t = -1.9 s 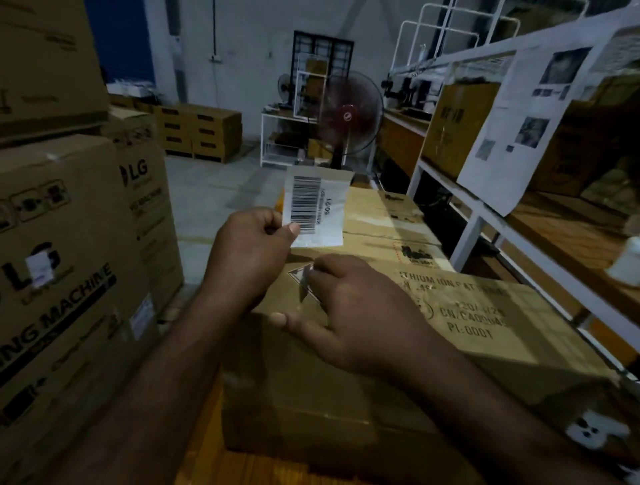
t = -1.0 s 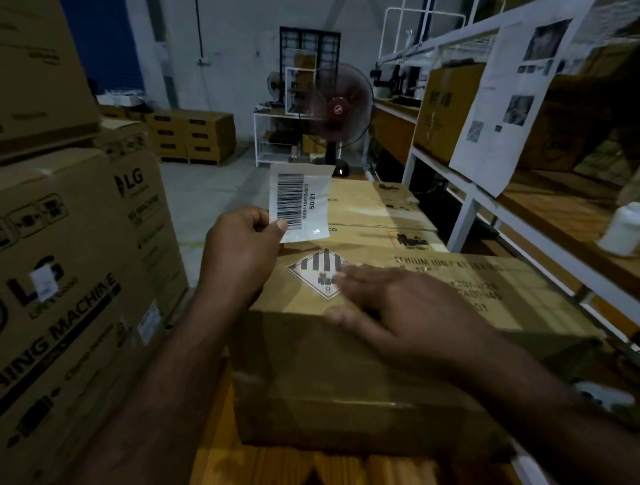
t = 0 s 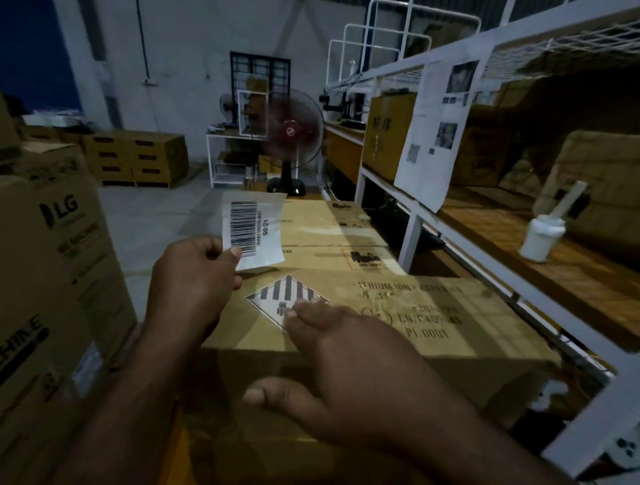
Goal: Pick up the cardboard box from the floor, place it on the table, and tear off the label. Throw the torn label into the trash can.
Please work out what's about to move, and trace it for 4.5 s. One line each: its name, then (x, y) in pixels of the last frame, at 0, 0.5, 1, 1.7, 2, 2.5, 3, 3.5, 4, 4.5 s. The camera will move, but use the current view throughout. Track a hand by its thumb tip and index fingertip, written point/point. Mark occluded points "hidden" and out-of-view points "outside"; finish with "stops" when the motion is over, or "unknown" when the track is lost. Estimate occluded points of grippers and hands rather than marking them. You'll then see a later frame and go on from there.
brown cardboard box with diamond hazard sticker: (365, 375) (365, 375) (353, 358) (305, 147) (270, 99) (292, 233) (306, 226) (314, 202) (321, 209) (321, 209)
white barcode label marked 50-21: (253, 230) (254, 234) (227, 190) outside outside (324, 146) (236, 163) (246, 179) (185, 250) outside
left hand: (235, 242)/(238, 249) (237, 247)/(242, 253) (204, 211)/(209, 218) outside outside (299, 169)/(306, 178) (216, 174)/(220, 175) (225, 193)/(231, 194) (161, 269)/(167, 273) outside
right hand: (247, 388)/(283, 318) (320, 327)/(308, 317) (431, 269)/(442, 257) outside/(423, 17) (359, 16)/(366, 20) (292, 221)/(288, 211) (266, 278)/(272, 226) (334, 210)/(330, 189) (196, 243)/(195, 241) outside

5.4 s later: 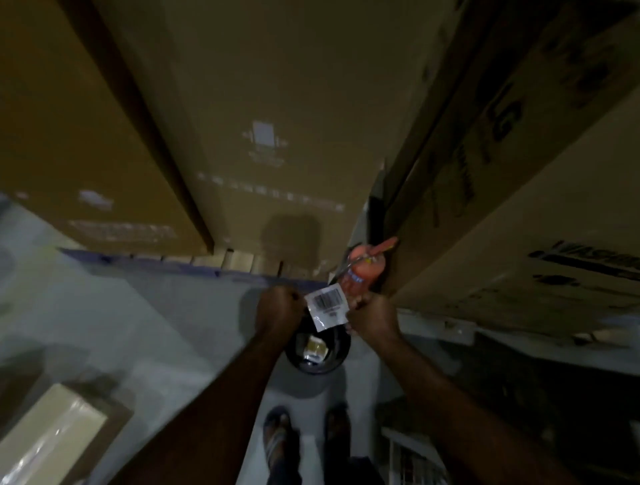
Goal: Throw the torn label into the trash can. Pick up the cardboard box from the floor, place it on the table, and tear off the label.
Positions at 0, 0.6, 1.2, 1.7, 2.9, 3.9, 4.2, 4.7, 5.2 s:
white barcode label marked 50-21: (327, 307) (310, 331) (286, 336) hidden hidden hidden hidden hidden hidden
PICO cardboard box: (55, 442) (55, 442) (55, 442) (55, 442) (17, 471) outside hidden hidden hidden
taped barcode label marked 50-4: hidden (81, 483) (81, 483) hidden outside hidden hidden hidden hidden
left hand: (298, 301)/(296, 307) (302, 340)/(302, 345) (220, 365)/(213, 375) outside outside unknown
right hand: (352, 316)/(348, 316) (323, 340)/(323, 342) (248, 358)/(245, 364) (17, 460)/(33, 456) outside/(19, 425) unknown

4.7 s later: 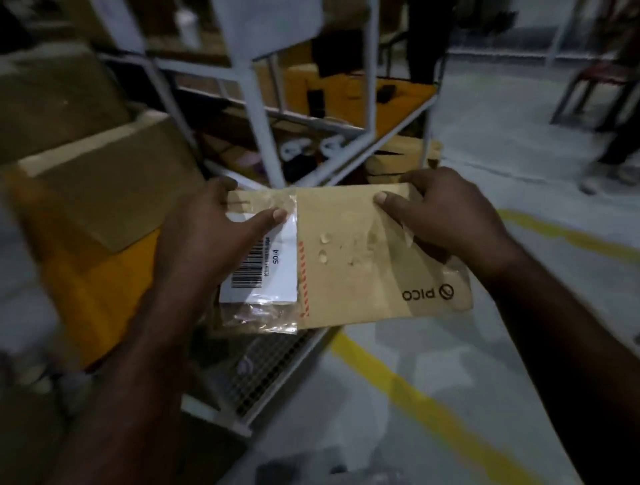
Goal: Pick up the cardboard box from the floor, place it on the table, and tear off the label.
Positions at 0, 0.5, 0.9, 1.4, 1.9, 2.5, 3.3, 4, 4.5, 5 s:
PICO cardboard box: (342, 258) (183, 214) (164, 176) (167, 173) stops
taped barcode label marked 50-4: (261, 262) (100, 232) (116, 187) (108, 180) (94, 163) (101, 164) (97, 160) (95, 157) (93, 146) (11, 87)
left hand: (284, 207)/(244, 185) (81, 175)/(39, 174) (96, 141)/(60, 150) (88, 137)/(62, 149) (33, 118)/(69, 150) (50, 134)/(70, 159) (76, 148)/(58, 131) (85, 157)/(83, 147) (93, 154)/(87, 145) (24, 100)/(25, 94)
right hand: (374, 191)/(397, 188) (172, 143)/(199, 127) (160, 110)/(172, 101) (124, 105)/(129, 104) (88, 150)/(102, 149) (79, 153)/(84, 152) (70, 152)/(79, 156) (91, 161)/(82, 157) (96, 155)/(75, 143) (78, 88)/(77, 118)

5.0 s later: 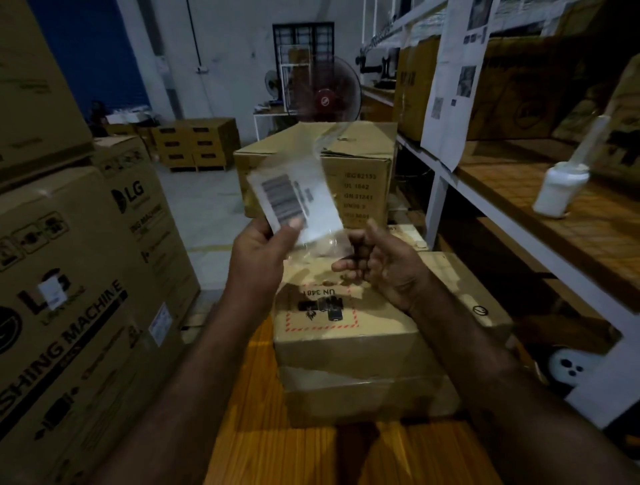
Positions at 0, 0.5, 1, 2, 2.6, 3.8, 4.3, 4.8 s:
PICO cardboard box: (385, 335) (385, 335) (385, 335) (385, 335) (373, 339) (301, 73) outside (297, 60)
taped barcode label marked 50-4: (297, 203) (307, 210) (293, 209) (273, 208) (277, 209) outside outside (244, 15)
left hand: (297, 221)/(304, 214) (310, 223)/(315, 223) (298, 227)/(301, 222) (281, 226)/(284, 217) (284, 227)/(288, 223) outside (238, 10)/(230, 11) (247, 42)/(246, 42)
right hand: (359, 221)/(335, 241) (294, 295)/(298, 278) (271, 351)/(305, 292) (274, 343)/(290, 289) (347, 291)/(354, 291) outside (413, 80)/(435, 49) (377, 125)/(391, 90)

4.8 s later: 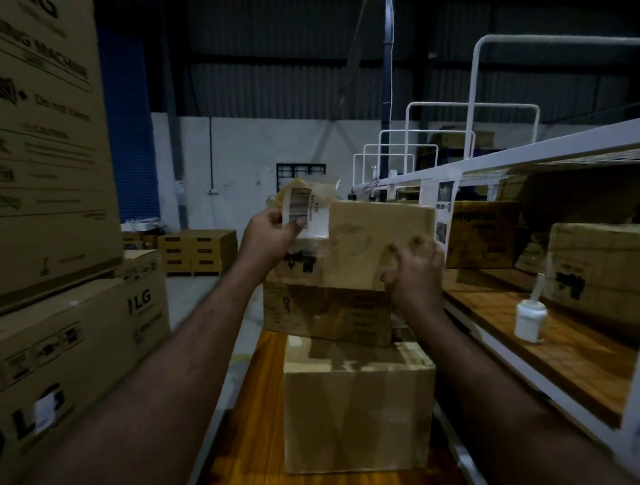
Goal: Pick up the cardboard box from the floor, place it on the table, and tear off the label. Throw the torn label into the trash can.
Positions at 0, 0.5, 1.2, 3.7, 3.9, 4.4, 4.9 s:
PICO cardboard box: (350, 245) (343, 270) stops
taped barcode label marked 50-4: (307, 209) (288, 287) outside hidden hidden hidden hidden
left hand: (303, 218)/(299, 216) (283, 290)/(285, 291) outside unknown
right hand: (386, 267)/(394, 243) (310, 275)/(324, 254) (160, 464)/(156, 464) unknown

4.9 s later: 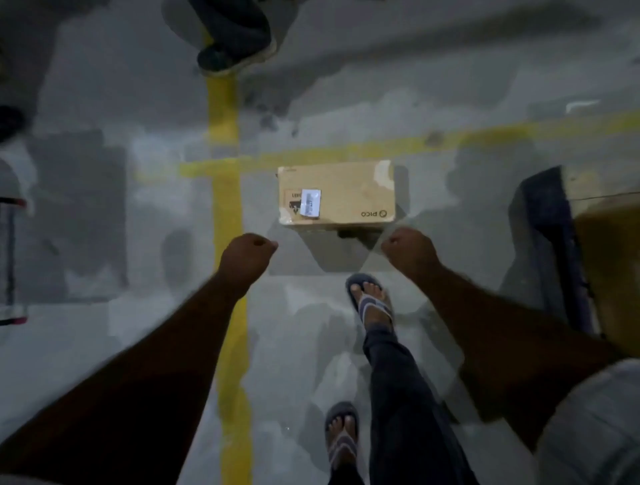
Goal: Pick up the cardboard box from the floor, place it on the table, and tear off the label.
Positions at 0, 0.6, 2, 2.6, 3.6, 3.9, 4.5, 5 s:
left hand: (278, 244)/(273, 257) (311, 206)/(287, 216) unknown
right hand: (388, 241)/(389, 249) (372, 213)/(394, 205) unknown

